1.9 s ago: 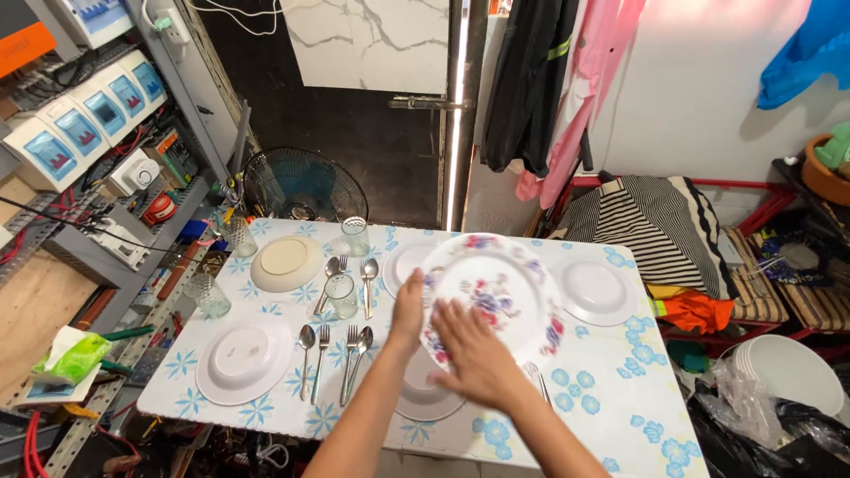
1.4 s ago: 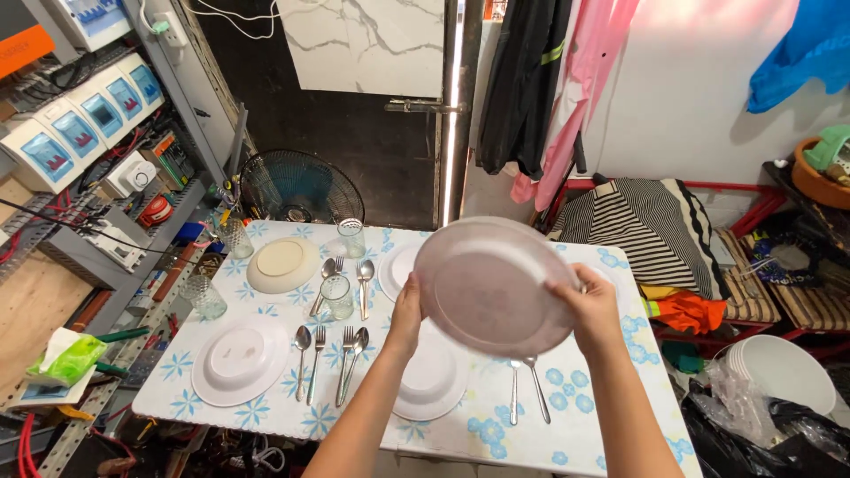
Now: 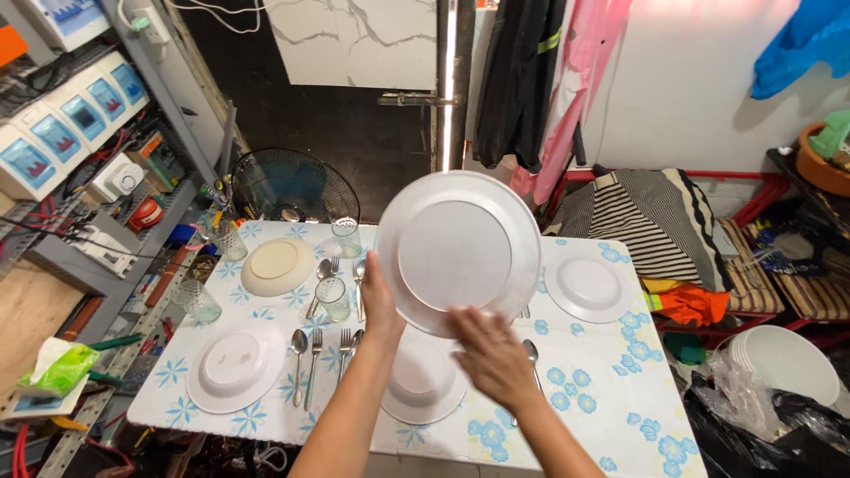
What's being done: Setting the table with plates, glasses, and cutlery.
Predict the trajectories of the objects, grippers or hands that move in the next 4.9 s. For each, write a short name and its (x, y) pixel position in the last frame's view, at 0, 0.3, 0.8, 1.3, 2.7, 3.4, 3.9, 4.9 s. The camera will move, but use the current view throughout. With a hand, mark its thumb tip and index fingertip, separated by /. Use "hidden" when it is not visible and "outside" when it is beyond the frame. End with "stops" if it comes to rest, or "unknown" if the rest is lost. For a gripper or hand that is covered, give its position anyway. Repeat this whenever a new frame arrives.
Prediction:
white floral plate: (458, 254) (464, 271) (536, 323) (592, 403) (602, 399) stops
left hand: (368, 254)/(388, 243) (377, 254)/(398, 248) (457, 284)/(476, 294) (533, 362)/(543, 370) (496, 393)/(500, 375) (490, 410)/(493, 372) (459, 380)/(462, 368) (421, 329)/(421, 322)
right hand: (454, 351)/(449, 313) (519, 289)/(533, 252) (602, 314)/(607, 295) (644, 449)/(642, 442) (597, 394)/(580, 374) (585, 403)/(571, 385) (583, 400)/(568, 389) (509, 316)/(497, 315)

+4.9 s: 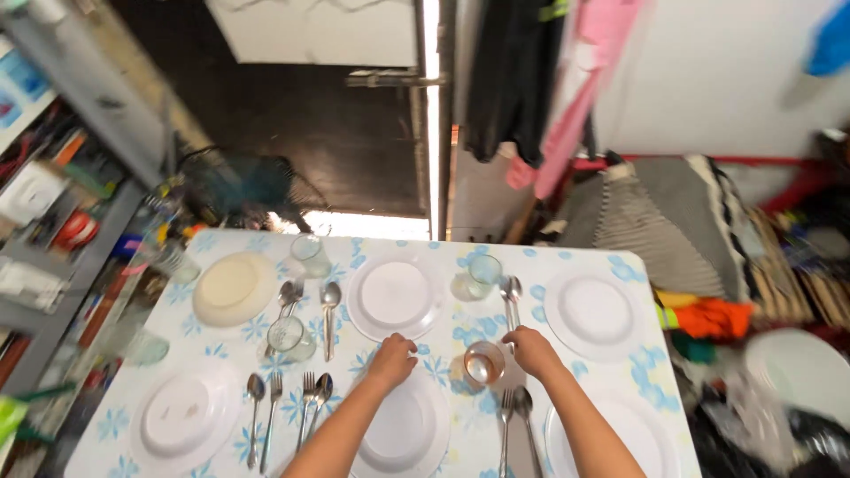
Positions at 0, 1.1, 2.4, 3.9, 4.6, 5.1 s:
white floral plate: (396, 296) (397, 282) stops
metal spoon: (329, 312) (329, 312) (329, 312) (387, 298) (350, 312) (375, 307)
metal fork: hidden (332, 314) (332, 314) (392, 326) (411, 298) (414, 300)
left hand: (415, 359)/(414, 350) (419, 322)/(426, 296) (375, 305)/(355, 306) (391, 307)/(391, 300) (352, 324)/(352, 316) (378, 317)/(374, 309)
right hand: (518, 344)/(503, 341) (477, 319)/(460, 313) (487, 319)/(465, 314) (430, 306)/(410, 300) (415, 296)/(417, 298) (418, 294)/(423, 294)

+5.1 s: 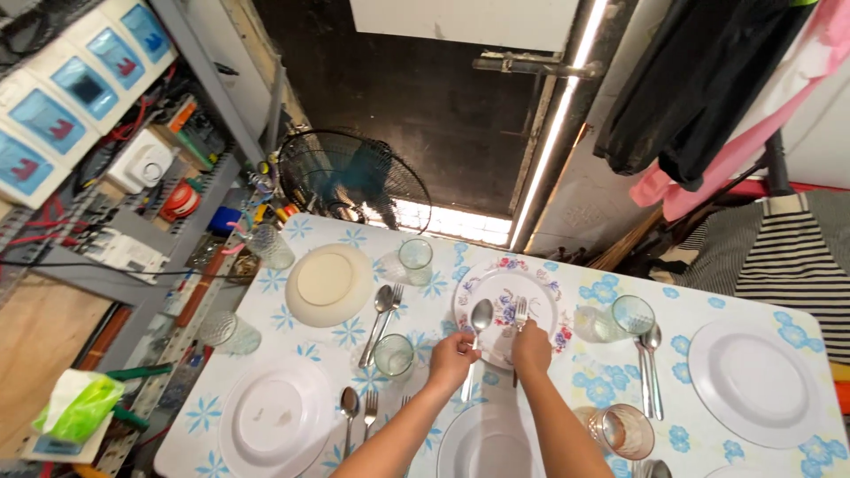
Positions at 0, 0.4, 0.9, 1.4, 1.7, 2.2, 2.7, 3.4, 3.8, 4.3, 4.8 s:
cream plate with patterned rim: (329, 284) (329, 284) (329, 284) (329, 284) (329, 284) (329, 284) (329, 284) (338, 277) (338, 273) (330, 257) (345, 281)
metal spoon: (475, 339) (501, 317) (506, 317) (510, 323) stops
left hand: (479, 352)/(474, 341) (501, 336)/(497, 328) (508, 339)/(497, 322) (444, 338)/(444, 333) (386, 365)/(385, 358) (347, 356)/(347, 352) (334, 325)/(336, 308) (346, 318)/(369, 290) (350, 311)/(372, 295) (300, 259)/(301, 241) (319, 297)/(306, 298)
right hand: (522, 328)/(527, 328) (523, 338)/(532, 341) (518, 336)/(527, 339) (514, 317)/(517, 323) (509, 304)/(510, 304) (470, 310)/(469, 306) (390, 306)/(398, 306) (365, 312)/(374, 313) stops

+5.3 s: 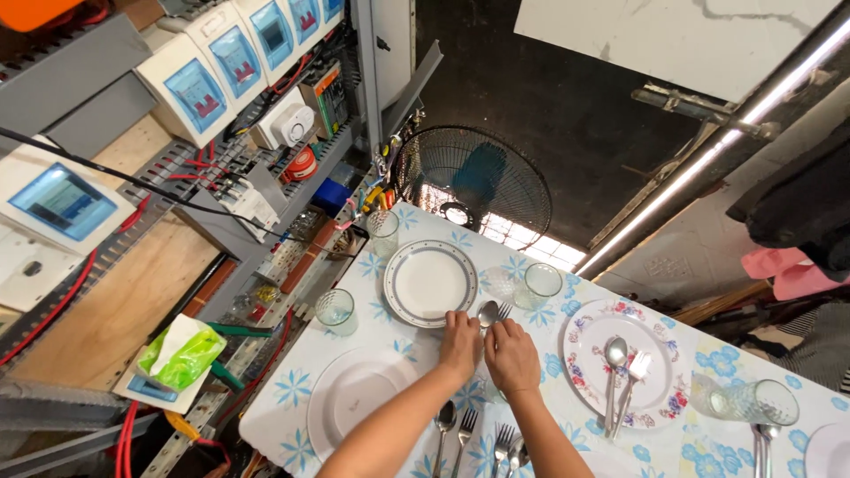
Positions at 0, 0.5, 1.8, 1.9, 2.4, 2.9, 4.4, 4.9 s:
metal spoon: (483, 320) (485, 321) (408, 267) (407, 262) (409, 264) (398, 280) stops
metal fork: (501, 317) (500, 319) (439, 281) (439, 280) (423, 278) (411, 289) stops
left hand: (479, 336)/(478, 329) (489, 340)/(484, 335) (412, 280)/(408, 272) (410, 274)/(406, 268) (404, 270)/(407, 272) (409, 265)/(409, 263) (657, 467)/(652, 455) outside
right hand: (489, 333)/(493, 336) (485, 334)/(491, 338) (443, 283)/(437, 288) (442, 281)/(436, 289) (426, 277)/(432, 278) (493, 274)/(491, 272) outside outside

